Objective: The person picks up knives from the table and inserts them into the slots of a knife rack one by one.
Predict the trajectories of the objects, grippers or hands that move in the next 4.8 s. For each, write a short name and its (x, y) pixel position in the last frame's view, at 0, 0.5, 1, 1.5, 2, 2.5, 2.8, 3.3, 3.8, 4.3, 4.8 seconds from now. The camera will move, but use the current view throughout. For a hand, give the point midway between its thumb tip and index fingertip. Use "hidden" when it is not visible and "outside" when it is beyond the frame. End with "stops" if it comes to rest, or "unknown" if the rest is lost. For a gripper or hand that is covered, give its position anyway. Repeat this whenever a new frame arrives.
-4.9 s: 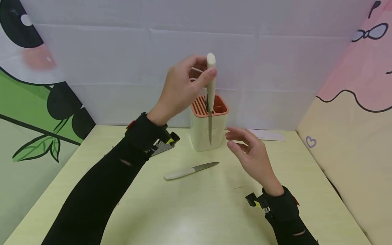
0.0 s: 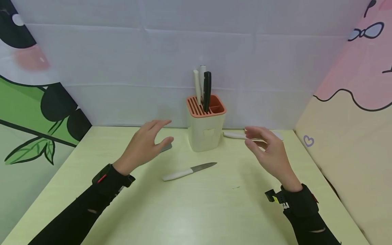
all-white broad-bladed knife: (241, 135) (241, 135) (241, 135) (241, 135) (241, 135) (253, 135) (252, 137) (253, 139) (254, 139) (242, 136) (228, 144)
left hand: (165, 130) (155, 154) (153, 160) (155, 162) stops
right hand: (240, 136) (249, 145) (247, 154) (244, 146) (232, 137) (231, 138) (232, 139) (234, 142) (237, 139) (237, 130) (238, 128)

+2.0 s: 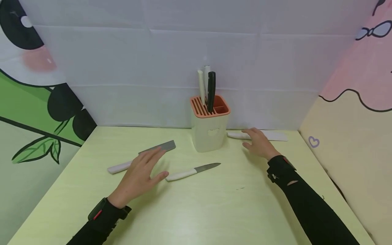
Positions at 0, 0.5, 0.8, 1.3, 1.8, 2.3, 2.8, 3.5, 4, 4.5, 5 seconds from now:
all-white broad-bladed knife: (263, 135) (260, 134) (259, 136) (260, 139) (262, 138) (251, 134) (246, 138) hidden (217, 150) (219, 148) (216, 154)
right hand: (236, 137) (235, 139) (236, 140) (238, 143) (241, 139) (242, 131) (243, 128) (229, 137) (220, 142) (219, 143) (215, 144)

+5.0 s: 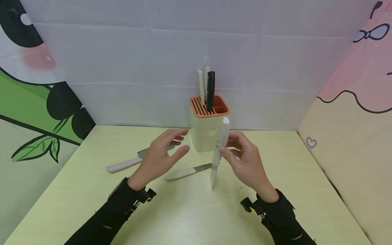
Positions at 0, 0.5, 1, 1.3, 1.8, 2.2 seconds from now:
all-white broad-bladed knife: (219, 152) (218, 153) (217, 154) (218, 151) (210, 116) (206, 77)
left hand: (183, 140) (215, 128) (220, 130) (218, 125) (207, 83) (203, 37)
right hand: (215, 144) (213, 145) (213, 145) (214, 143) (224, 137) (226, 137)

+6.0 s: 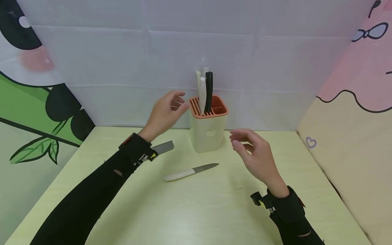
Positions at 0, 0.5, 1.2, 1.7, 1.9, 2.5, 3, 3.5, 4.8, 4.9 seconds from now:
small white-handled paring knife: (192, 171) (192, 171) (192, 171) (192, 171) (192, 171) (192, 171) (196, 171) (211, 173) (219, 175) (219, 175)
left hand: (181, 101) (163, 140) (161, 166) (163, 174) (164, 175) (166, 178) (171, 178) (185, 178) (187, 169) (185, 167)
right hand: (225, 139) (231, 145) (238, 156) stops

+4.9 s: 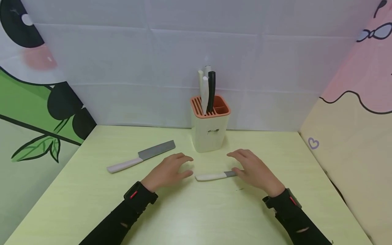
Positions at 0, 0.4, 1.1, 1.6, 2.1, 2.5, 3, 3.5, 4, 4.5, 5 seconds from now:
small white-handled paring knife: (223, 175) (223, 175) (222, 175) (222, 175) (220, 167) (219, 159) (211, 156) (211, 156) (211, 156) (211, 156) (212, 153)
left hand: (186, 167) (181, 165) (180, 165) (180, 164) (180, 165) (180, 165) (180, 165) (183, 163) (195, 141) (207, 137) (207, 135)
right hand: (224, 163) (211, 169) (204, 176) (205, 176) (208, 167) (206, 157) (202, 152) (204, 149) stops

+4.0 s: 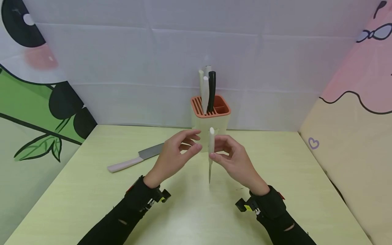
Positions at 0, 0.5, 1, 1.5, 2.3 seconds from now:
small white-handled paring knife: (211, 156) (211, 155) (212, 153) (202, 110) (201, 76)
left hand: (195, 140) (207, 136) (207, 135) (195, 87) (195, 53)
right hand: (204, 148) (204, 148) (205, 147) (212, 142) (212, 142)

